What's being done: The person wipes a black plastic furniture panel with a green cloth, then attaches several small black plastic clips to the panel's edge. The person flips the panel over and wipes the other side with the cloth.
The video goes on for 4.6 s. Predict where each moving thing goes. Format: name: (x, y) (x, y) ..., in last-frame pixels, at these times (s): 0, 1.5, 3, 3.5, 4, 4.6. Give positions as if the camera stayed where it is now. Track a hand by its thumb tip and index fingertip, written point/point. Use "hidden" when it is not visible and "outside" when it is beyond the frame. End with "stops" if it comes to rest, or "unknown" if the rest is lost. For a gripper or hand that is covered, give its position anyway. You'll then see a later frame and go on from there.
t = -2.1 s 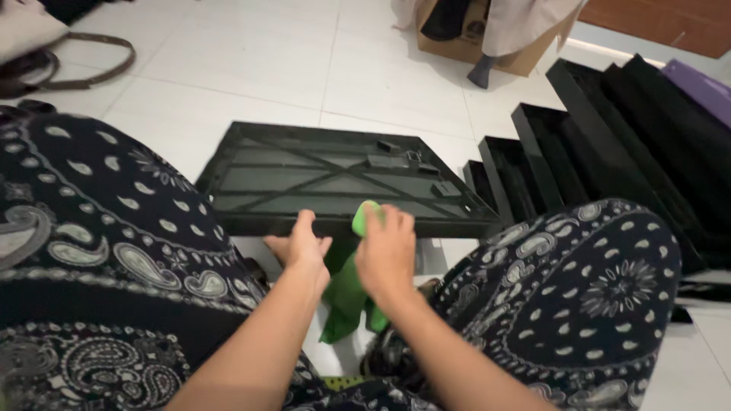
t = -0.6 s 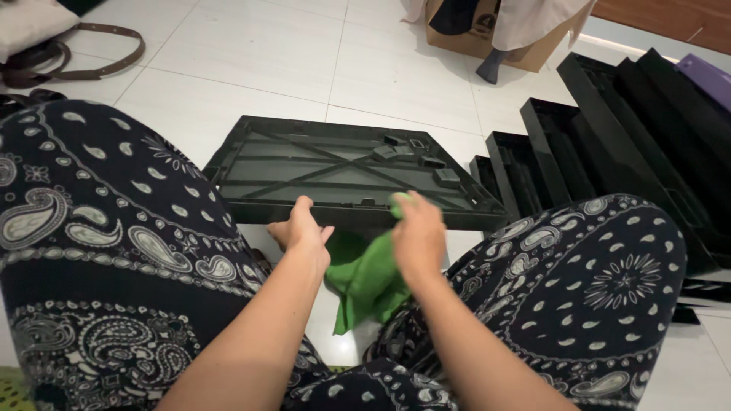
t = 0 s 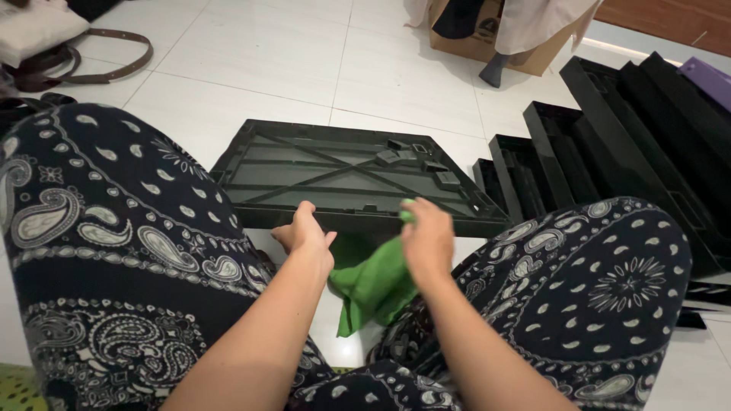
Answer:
black plastic furniture panel: (354, 177) (349, 174) (307, 171) (306, 173) (305, 171) (315, 172)
left hand: (311, 207)/(283, 221) (310, 206)/(282, 227) (326, 202)/(302, 208) (329, 203)/(306, 210) (325, 201)/(305, 201) (340, 212)/(319, 218)
right hand: (410, 227)/(404, 202) (382, 228)/(384, 205) (402, 239)/(405, 221) (430, 235)/(434, 224) (426, 230)/(434, 224) (419, 235)/(422, 228)

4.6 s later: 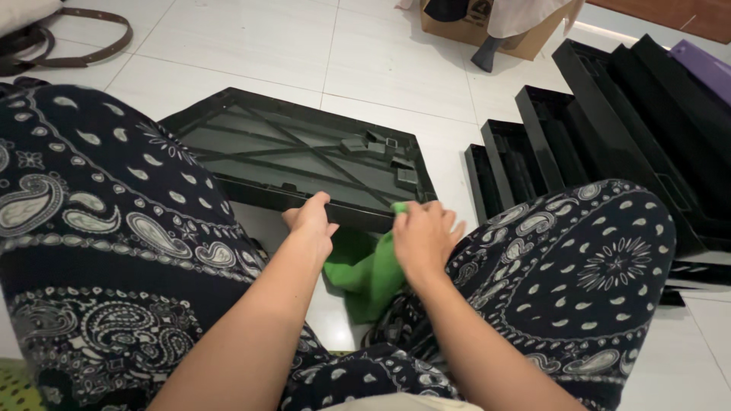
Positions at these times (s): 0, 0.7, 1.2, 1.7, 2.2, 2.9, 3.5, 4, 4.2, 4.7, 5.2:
black plastic furniture panel: (299, 155) (284, 154) (275, 155) (269, 152) (252, 141) (268, 144) (286, 144) stops
green cloth: (365, 268) (368, 266) (371, 263) (359, 265) (357, 260) (362, 260) (392, 244) (366, 266) (375, 264) (371, 265) (365, 265)
left hand: (325, 196)/(305, 203) (305, 188)/(287, 192) (291, 185)/(274, 195) (302, 179)/(289, 188) (335, 202)/(278, 217) (343, 217)/(281, 223) (334, 215)/(295, 223) (319, 209)/(292, 223) (321, 208)/(295, 220) (322, 206)/(291, 219) (329, 214)/(284, 219)
right hand: (403, 217)/(407, 211) (418, 216)/(419, 209) (430, 211)/(418, 203) (375, 240)/(384, 204) (380, 213)/(366, 191) (381, 194)/(386, 185) (405, 191)/(395, 198) (356, 227)/(353, 222) (393, 205)/(396, 199) (389, 206)/(394, 201) (387, 205)/(391, 205)

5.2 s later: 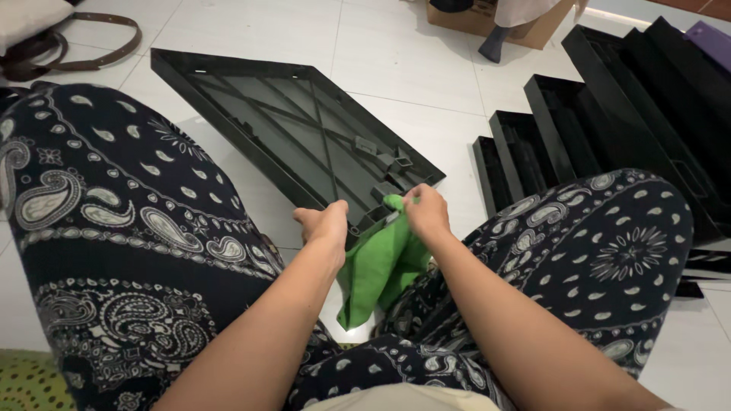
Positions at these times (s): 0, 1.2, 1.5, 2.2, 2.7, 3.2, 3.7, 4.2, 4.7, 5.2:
black plastic furniture panel: (306, 137) (318, 112) (338, 128) (344, 138) (336, 141) (335, 136) (337, 136) (326, 141) (321, 145) (320, 140)
green cloth: (380, 260) (378, 260) (374, 274) (384, 260) (404, 243) (402, 247) (405, 245) (395, 253) (390, 256) (385, 239)
left hand: (345, 208)/(300, 213) (319, 166)/(303, 177) (369, 184)/(348, 185) (321, 176)/(308, 183) (311, 176)/(310, 186) (307, 170)/(305, 180) (304, 167)/(307, 176) (262, 165)/(275, 182) (369, 214)/(361, 194) (373, 207)/(370, 198)
right hand: (403, 200)/(407, 201) (384, 202)/(384, 186) (370, 202)/(367, 182) (418, 196)/(422, 178) (467, 166)/(470, 171) (459, 179)/(463, 179) (457, 176)/(464, 173) (412, 217)/(419, 191) (399, 213)/(404, 198) (411, 200)/(416, 191)

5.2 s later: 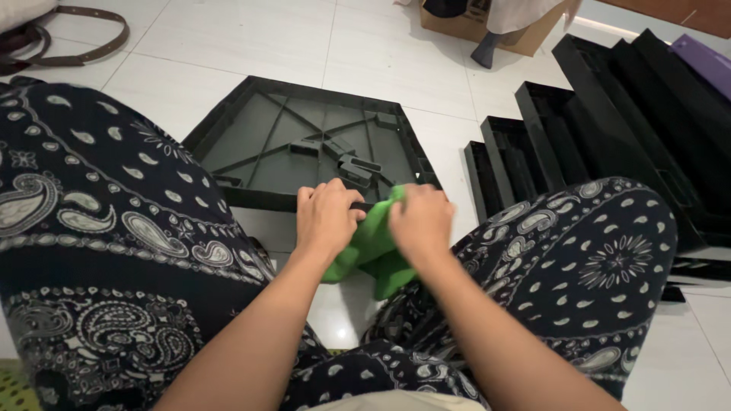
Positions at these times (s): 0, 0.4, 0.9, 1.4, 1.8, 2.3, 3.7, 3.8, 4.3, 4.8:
black plastic furniture panel: (308, 146) (314, 151) (314, 154) (311, 154) (298, 150) (289, 147) (284, 171) (299, 173) (282, 166) (295, 179)
green cloth: (375, 245) (392, 248) (381, 250) (377, 250) (378, 245) (380, 247) (391, 244) (404, 243) (363, 277) (399, 258)
left hand: (363, 213)/(359, 204) (364, 216)/(360, 207) (363, 216)/(359, 206) (358, 216)/(355, 206) (344, 213)/(344, 204) (352, 222)/(365, 204) (360, 257)/(374, 244) (366, 264)/(380, 251) (344, 260)/(359, 250) (353, 270)/(366, 260)
right hand: (401, 206)/(405, 197) (436, 203)/(428, 192) (425, 203)/(423, 184) (399, 220)/(396, 188) (407, 223)/(414, 199) (389, 222)/(383, 196) (385, 186)/(390, 185) (398, 183)/(404, 181) (378, 223)/(384, 215) (403, 193)/(410, 192)

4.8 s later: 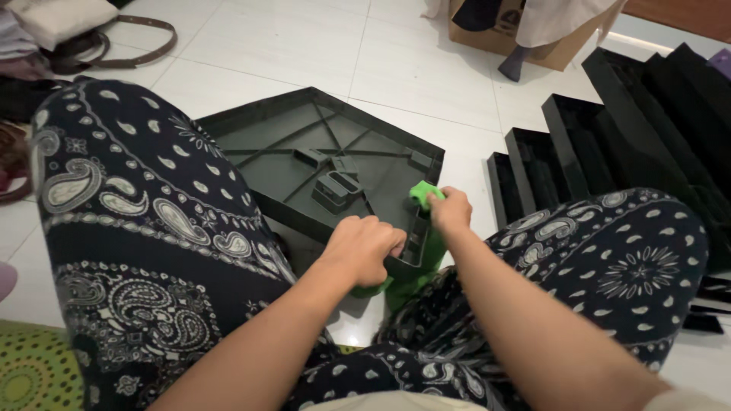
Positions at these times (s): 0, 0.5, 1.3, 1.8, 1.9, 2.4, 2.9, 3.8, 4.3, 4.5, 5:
black plastic furniture panel: (326, 171) (325, 167) (323, 165) (328, 163) (325, 162) (320, 173) (316, 168) (327, 160) (319, 163) (321, 165) (368, 168)
green cloth: (420, 257) (419, 256) (409, 270) (412, 268) (403, 271) (418, 251) (398, 271) (400, 277) (405, 255) (406, 256) (401, 263)
left hand: (376, 264)/(390, 255) (380, 262)/(392, 253) (385, 258)/(397, 248) (381, 258)/(395, 250) (382, 255)/(394, 249) (377, 269)/(392, 258) (376, 261)/(389, 254) (383, 252)/(394, 243) (371, 260)/(384, 251) (366, 260)/(380, 252) (364, 233)/(372, 233)
right hand: (428, 192)/(435, 192) (427, 191)/(437, 191) (426, 192)/(438, 194) (420, 219)/(432, 218) (415, 228)/(428, 227) (426, 193)/(438, 191) (413, 218)/(425, 218) (421, 217)/(429, 210) (399, 204)/(426, 194) (405, 202)/(430, 194) (407, 208)/(442, 205)

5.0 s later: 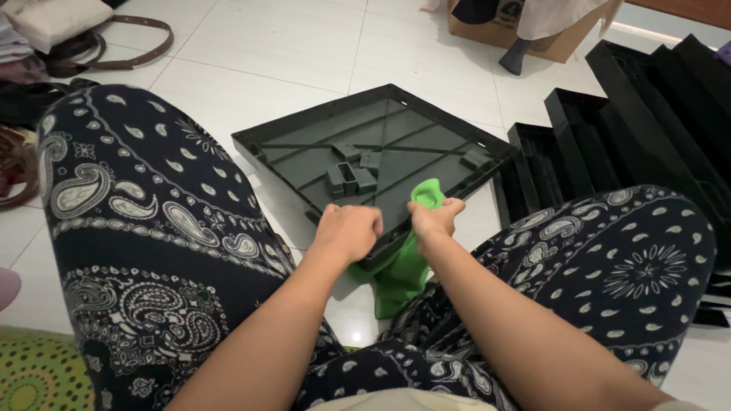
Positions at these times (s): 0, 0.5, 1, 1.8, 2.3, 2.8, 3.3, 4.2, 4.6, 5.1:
black plastic furniture panel: (371, 166) (363, 160) (368, 163) (378, 165) (377, 161) (375, 161) (353, 158) (354, 160) (351, 159) (346, 159)
green cloth: (405, 260) (391, 251) (425, 240) (448, 231) (428, 238) (429, 234) (434, 246) (440, 255) (427, 255) (440, 248)
left hand: (368, 231)/(376, 231) (374, 249)/(372, 213) (365, 237)/(365, 216) (356, 230)/(358, 212) (353, 226)/(355, 211) (360, 213)/(367, 188) (357, 205)/(367, 191) (355, 208)/(361, 193) (352, 209)/(359, 193) (348, 210)/(354, 193)
right hand: (410, 206)/(445, 202) (383, 202)/(421, 197) (446, 166)/(465, 160) (464, 168)/(472, 164) (437, 205)/(438, 178) (427, 199)/(425, 176) (471, 192)/(471, 175) (484, 197)/(491, 193) (462, 205)/(465, 192) (482, 183)/(487, 181)

